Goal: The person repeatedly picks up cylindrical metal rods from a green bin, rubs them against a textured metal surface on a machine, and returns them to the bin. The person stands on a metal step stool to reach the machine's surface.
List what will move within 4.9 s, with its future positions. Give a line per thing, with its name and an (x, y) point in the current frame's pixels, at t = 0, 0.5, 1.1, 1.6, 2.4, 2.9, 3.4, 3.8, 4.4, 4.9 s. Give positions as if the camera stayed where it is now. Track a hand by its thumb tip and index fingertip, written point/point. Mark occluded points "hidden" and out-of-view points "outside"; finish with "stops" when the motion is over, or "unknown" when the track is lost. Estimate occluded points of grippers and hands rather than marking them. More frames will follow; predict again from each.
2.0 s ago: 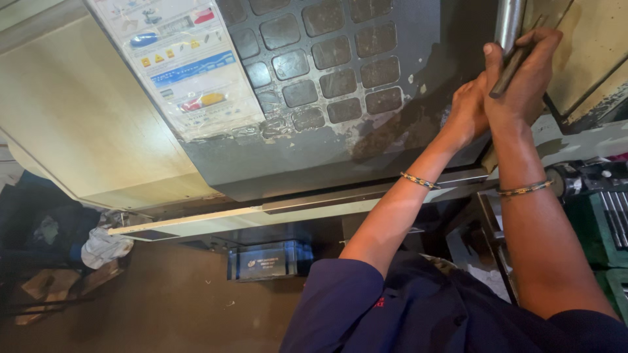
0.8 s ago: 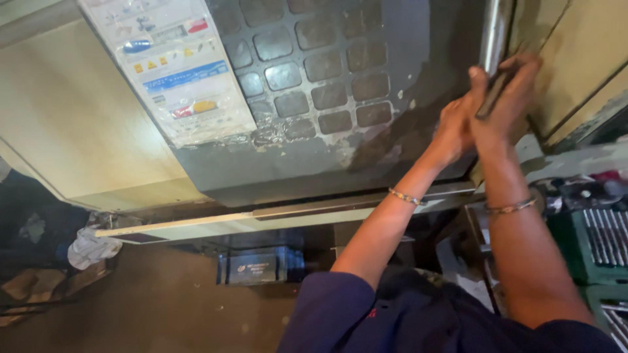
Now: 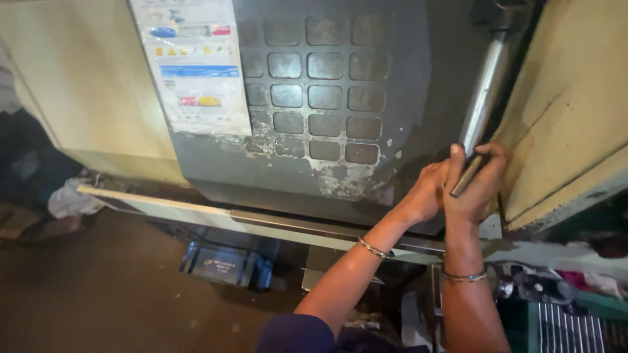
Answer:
grey sliding machine door with handle: (314, 90) (307, 109) (321, 117) (341, 126) (332, 120) (320, 102) (334, 101) (336, 102) (323, 99) (318, 103)
cylindrical steel rod: (471, 169) (467, 165) (458, 173) (462, 185) (453, 182) stops
left hand: (463, 183)/(459, 176) (461, 184)/(456, 177) (443, 163)/(465, 162) (440, 174)/(465, 191) (436, 171)/(462, 184) (441, 169)/(450, 191) (452, 189)/(452, 186) (440, 174)/(447, 191) (442, 188)/(440, 194) (448, 197)/(444, 189)
right hand: (453, 147)/(479, 151) (443, 152)/(471, 149) (437, 164)/(467, 162) (443, 174)/(467, 173) (438, 169)/(460, 170) (439, 162)/(462, 165) (439, 162)/(462, 165) (439, 163)/(459, 166) stops

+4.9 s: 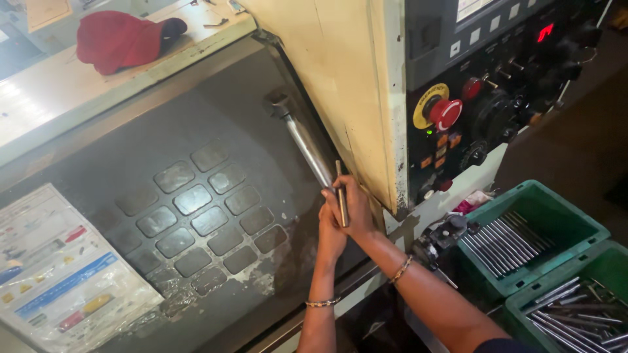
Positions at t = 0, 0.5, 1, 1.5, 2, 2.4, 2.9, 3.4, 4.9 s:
grey sliding machine door with handle: (206, 216) (205, 222) (200, 237) (175, 264) (135, 296) (85, 315) (99, 347) (99, 347) outside
cylindrical steel rod: (341, 194) (341, 198) (339, 205) (323, 219) (317, 274) (324, 286) (317, 275) hidden hidden
shiny machined steel rod: hidden hidden hidden hidden hidden hidden hidden (275, 244) (295, 254)
left hand: (351, 206)/(345, 203) (350, 204)/(346, 202) (353, 210)/(344, 196) (339, 226)/(327, 212) (253, 288)/(250, 283) (212, 309)/(206, 307) (322, 320)/(298, 308) (317, 335)/(314, 313) (283, 313)/(276, 307)
right hand: (324, 192)/(338, 184) (326, 194)/(339, 186) (327, 193)/(341, 184) (317, 208)/(328, 200) (282, 286)/(282, 272) (295, 298)/(296, 292) (304, 280)/(297, 270) (291, 249)/(285, 241) (283, 233)/(274, 243)

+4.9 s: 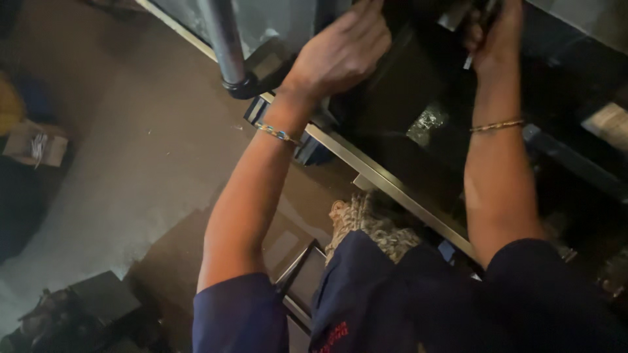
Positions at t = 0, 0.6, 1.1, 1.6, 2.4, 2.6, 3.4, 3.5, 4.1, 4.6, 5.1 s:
grey sliding machine door with handle: (250, 24) (230, 2) outside (234, 3) outside outside outside outside outside outside outside
shiny machined steel rod: (479, 34) (485, 30) (484, 34) (486, 35) (491, 22) (453, 2) outside outside outside outside (323, 75)
left hand: (365, 45)/(368, 29) (368, 41)/(375, 17) (387, 45)/(394, 20) (386, 44)/(393, 19) (382, 52)/(387, 36) (356, 18)/outside outside outside outside outside (345, 83)/outside
right hand: outside outside (527, 2)/outside (525, 4)/outside (480, 8)/outside outside outside outside outside outside (381, 85)/(418, 18)

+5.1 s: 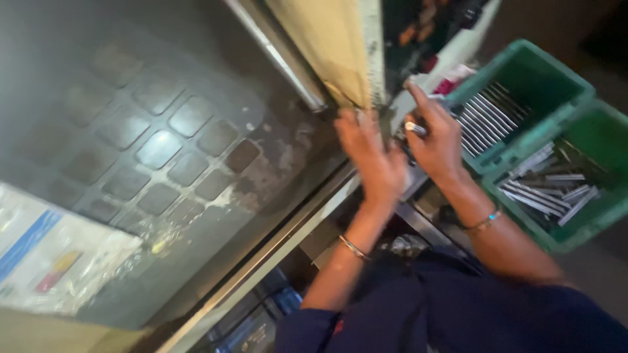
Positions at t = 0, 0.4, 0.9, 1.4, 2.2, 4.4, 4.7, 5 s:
shiny machined steel rod: (416, 128) (412, 137) (400, 140) (447, 150) (524, 156) hidden hidden hidden
left hand: (393, 144)/(365, 112) (409, 169)/(398, 144) (426, 173)/(393, 141) (460, 172)/(449, 149) (495, 168)/(496, 151) (504, 143)/(509, 128) (512, 148)/(517, 134) (523, 165)/(524, 151)
right hand: (411, 120)/(414, 84) (406, 134)/(409, 102) (399, 148)/(393, 123) (452, 166)/(453, 146) (522, 142)/(529, 138) (547, 159)/(542, 154) (540, 148)/(543, 147) (549, 148)/(551, 138)

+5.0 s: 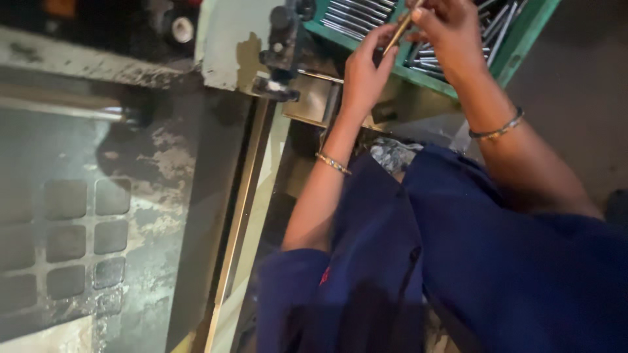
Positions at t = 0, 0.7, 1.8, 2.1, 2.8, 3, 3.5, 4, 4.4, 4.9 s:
cylindrical steel rod: (402, 29) (383, 127) (360, 142) (358, 152) (353, 148) (366, 136) (345, 138) (309, 146) (256, 192) (170, 184)
left hand: (395, 47)/(392, 26) (382, 131)/(378, 115) (342, 178)/(331, 161) (357, 183)/(342, 169) (341, 179)/(331, 164) (328, 171)/(318, 157) (293, 167)/(286, 156) (250, 174)/(247, 162) (242, 222)/(243, 212) (194, 204)/(191, 190)
right hand: (417, 12)/outside (373, 123)/(350, 97) (381, 101)/(377, 121) (363, 109)/(371, 128) (366, 112)/(362, 132) (368, 117)/(363, 132) (347, 134)/(341, 126) (299, 157)/(278, 144) (241, 212)/(219, 210) (123, 188)/(118, 179)

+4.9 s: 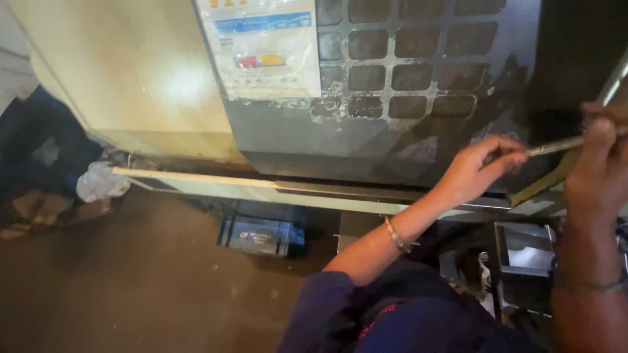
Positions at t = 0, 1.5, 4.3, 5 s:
cylindrical steel rod: (564, 144) (627, 75) (513, 94) (514, 99)
left hand: (516, 161)/(521, 156) (588, 107)/(587, 102) (494, 122)/(502, 100) (491, 122)/(504, 104)
right hand: (603, 122)/(586, 116) outside outside outside

